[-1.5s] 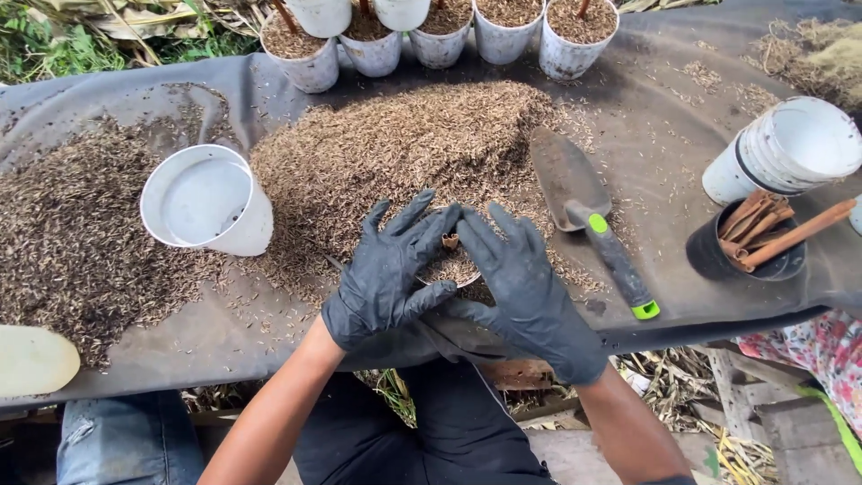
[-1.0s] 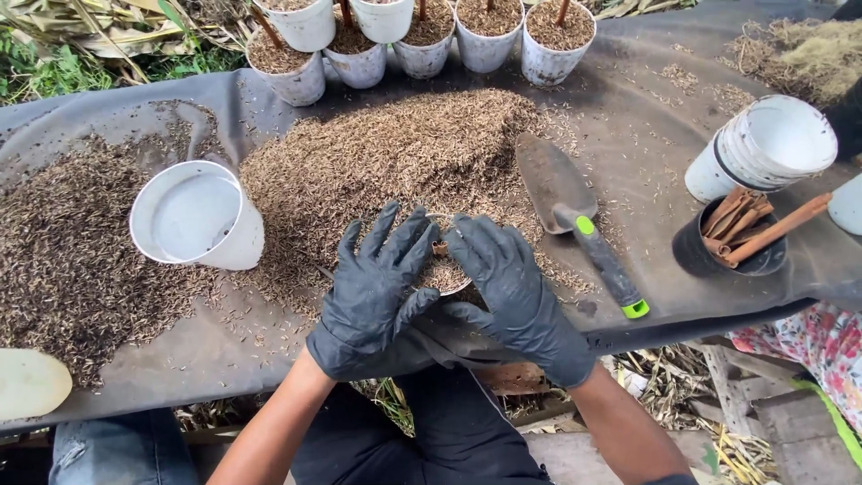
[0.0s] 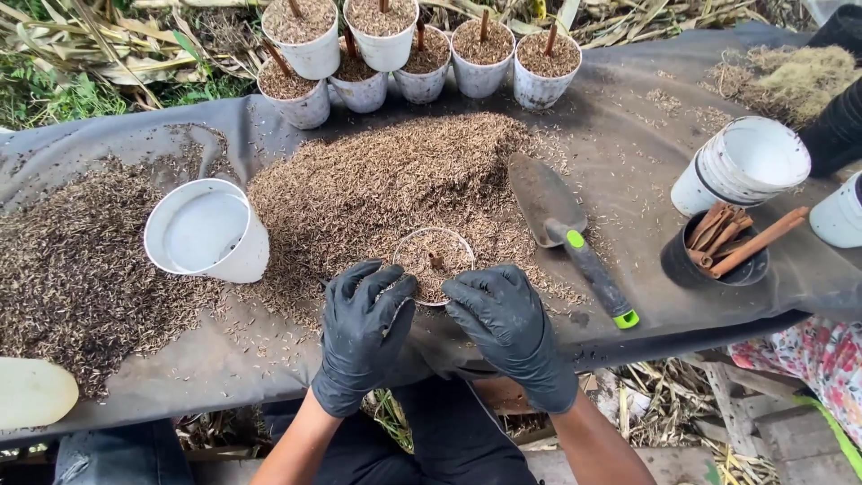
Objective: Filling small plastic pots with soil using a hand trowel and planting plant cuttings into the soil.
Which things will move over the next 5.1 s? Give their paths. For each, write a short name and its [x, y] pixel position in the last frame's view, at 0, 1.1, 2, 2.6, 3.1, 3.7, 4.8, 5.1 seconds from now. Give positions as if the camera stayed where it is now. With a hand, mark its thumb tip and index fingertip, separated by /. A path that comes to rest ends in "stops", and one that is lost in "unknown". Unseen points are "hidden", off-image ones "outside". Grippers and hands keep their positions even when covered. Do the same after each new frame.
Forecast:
left hand: [409, 298]/[413, 283] [432, 302]/[416, 236] [434, 303]/[412, 231] [417, 299]/[411, 270] [417, 300]/[413, 286] [423, 301]/[424, 289] [439, 312]/[428, 260] [434, 318]/[427, 259]
right hand: [446, 305]/[442, 286] [461, 289]/[466, 236] [450, 303]/[447, 234] [442, 321]/[449, 250] [457, 304]/[456, 280] [444, 309]/[447, 286] [443, 314]/[442, 261] [448, 313]/[446, 254]

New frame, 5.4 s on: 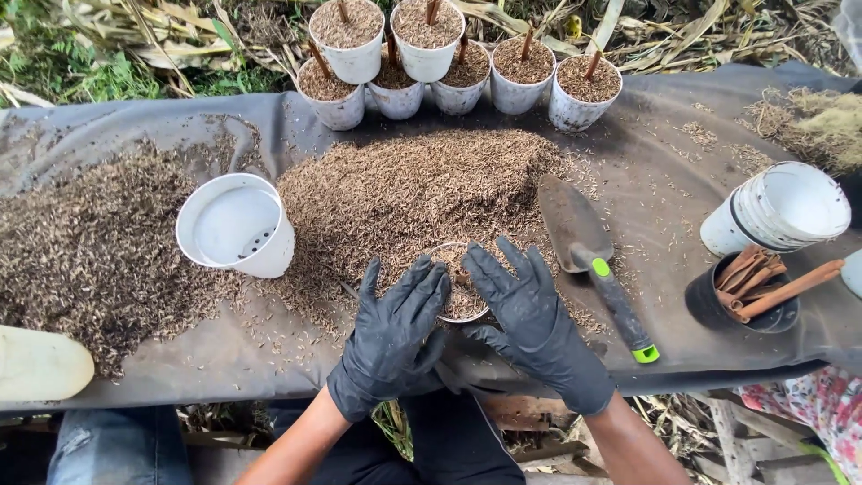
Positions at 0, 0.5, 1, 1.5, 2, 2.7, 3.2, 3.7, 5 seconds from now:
left hand: [443, 331]/[452, 277] [440, 333]/[445, 262] [461, 334]/[456, 260] [457, 326]/[448, 254] [453, 337]/[445, 249] [455, 338]/[457, 250] [459, 346]/[459, 252] [458, 327]/[453, 242] [441, 315]/[448, 285]
right hand: [504, 285]/[476, 256] [475, 334]/[489, 262] [474, 330]/[484, 272] [477, 325]/[486, 271] [470, 340]/[475, 264] [462, 335]/[459, 264] [468, 344]/[471, 266] [471, 341]/[474, 267] [469, 333]/[467, 295]

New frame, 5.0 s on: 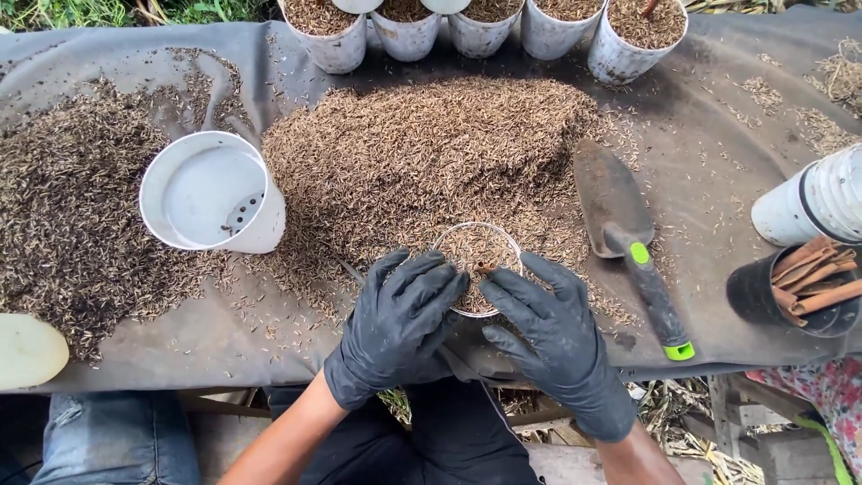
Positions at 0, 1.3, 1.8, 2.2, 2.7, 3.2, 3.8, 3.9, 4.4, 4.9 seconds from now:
white plastic pot filled with soil and a cutting: [475, 269] [475, 269] [479, 267] [564, 175] outside outside outside stops
small white plastic pot with drainage holes: [849, 193] [849, 193] [849, 193] [849, 193] [849, 193] [849, 193] [849, 193] [849, 193] outside [640, 242]
left hand: [456, 309]/[465, 277] [473, 322]/[476, 262] [467, 308]/[444, 235] [540, 218]/[526, 142] outside [539, 22]/outside [533, 142]/[526, 75] [512, 205]/[515, 127] [367, 354]/[370, 316] [330, 395]/[331, 360]
right hand: [485, 326]/[485, 286] [475, 335]/[476, 243] [491, 311]/[520, 241] [567, 229]/[622, 151] outside outside outside outside [834, 157]/outside unknown

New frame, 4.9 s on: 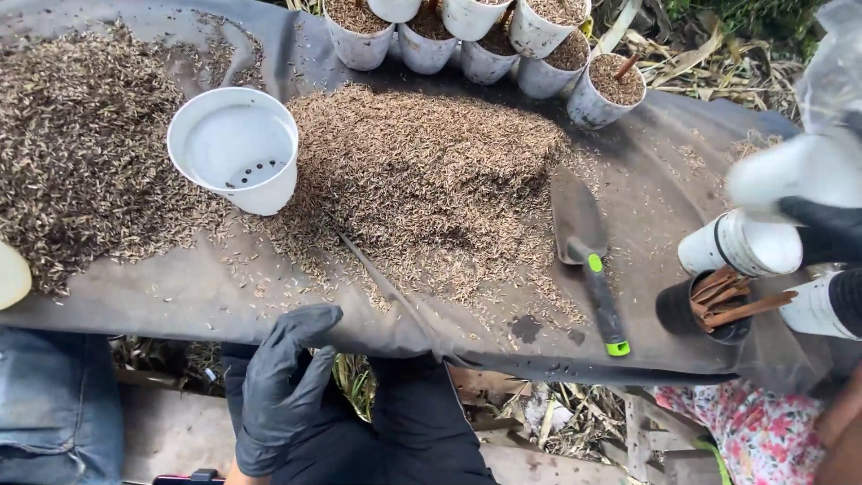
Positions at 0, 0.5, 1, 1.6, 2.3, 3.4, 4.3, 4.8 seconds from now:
small white plastic pot with drainage holes: [602, 253] [399, 265] [384, 261] [395, 262] [425, 230] [383, 228] [417, 210] [419, 245]
hand trowel with grey and green handle: [590, 256] [590, 256] [626, 290] [490, 232] [517, 210] [551, 215] [536, 221] [531, 237]
left hand: [330, 344]/[336, 310] [423, 308]/[328, 235] [408, 295]/[311, 226] [416, 297]/[328, 228] [449, 264]/[383, 189] [408, 264]/[326, 189] [442, 246]/[368, 173] [447, 286]/[379, 204]

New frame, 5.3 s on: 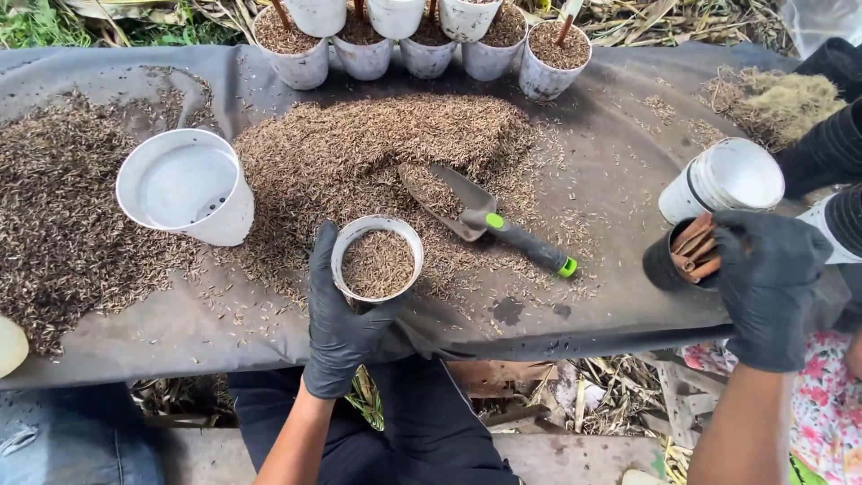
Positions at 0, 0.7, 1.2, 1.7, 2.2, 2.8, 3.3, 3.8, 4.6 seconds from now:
small white plastic pot with drainage holes: [377, 259] [380, 265] [382, 268] [384, 268] [384, 269] [385, 271] [384, 269] [383, 270] [428, 271]
brown stick cutting: hidden hidden hidden hidden hidden hidden hidden [706, 273] [569, 242]
left hand: [402, 296]/[326, 232] [404, 301]/[332, 238] [403, 302]/[334, 239] [404, 302]/[336, 236] [404, 304]/[337, 238] [404, 309]/[336, 240] [404, 305]/[337, 240] [404, 306]/[337, 239] [440, 313]/[384, 236]
right hand: [726, 230]/[729, 213] [759, 242]/[774, 219] [717, 239]/[721, 225] [795, 206]/[789, 199] [802, 180]/[802, 181] [757, 216]/[754, 203] [728, 228]/[740, 213] [680, 274]/[680, 243] [611, 228]/[600, 217]

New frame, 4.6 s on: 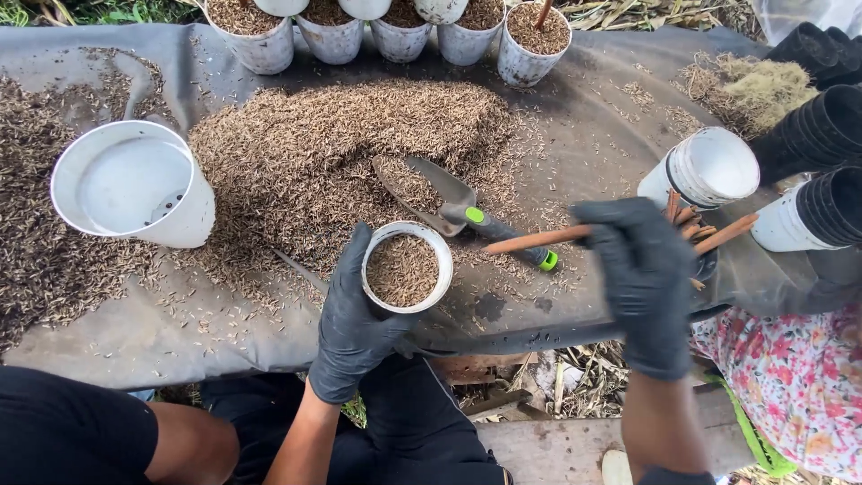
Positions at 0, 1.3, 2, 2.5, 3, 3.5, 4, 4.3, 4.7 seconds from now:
brown stick cutting: [552, 237] [408, 262] [400, 270] [398, 265] [397, 269] [395, 268] [393, 263] [397, 270] [398, 263]
right hand: [594, 222]/[584, 211] [400, 269]/[404, 257] [390, 283]/[395, 262] [394, 265]/[396, 253] [393, 268]/[397, 257] [395, 262]/[383, 253] [392, 278]/[367, 220] [394, 278]/[385, 252] [396, 285]/[376, 230]

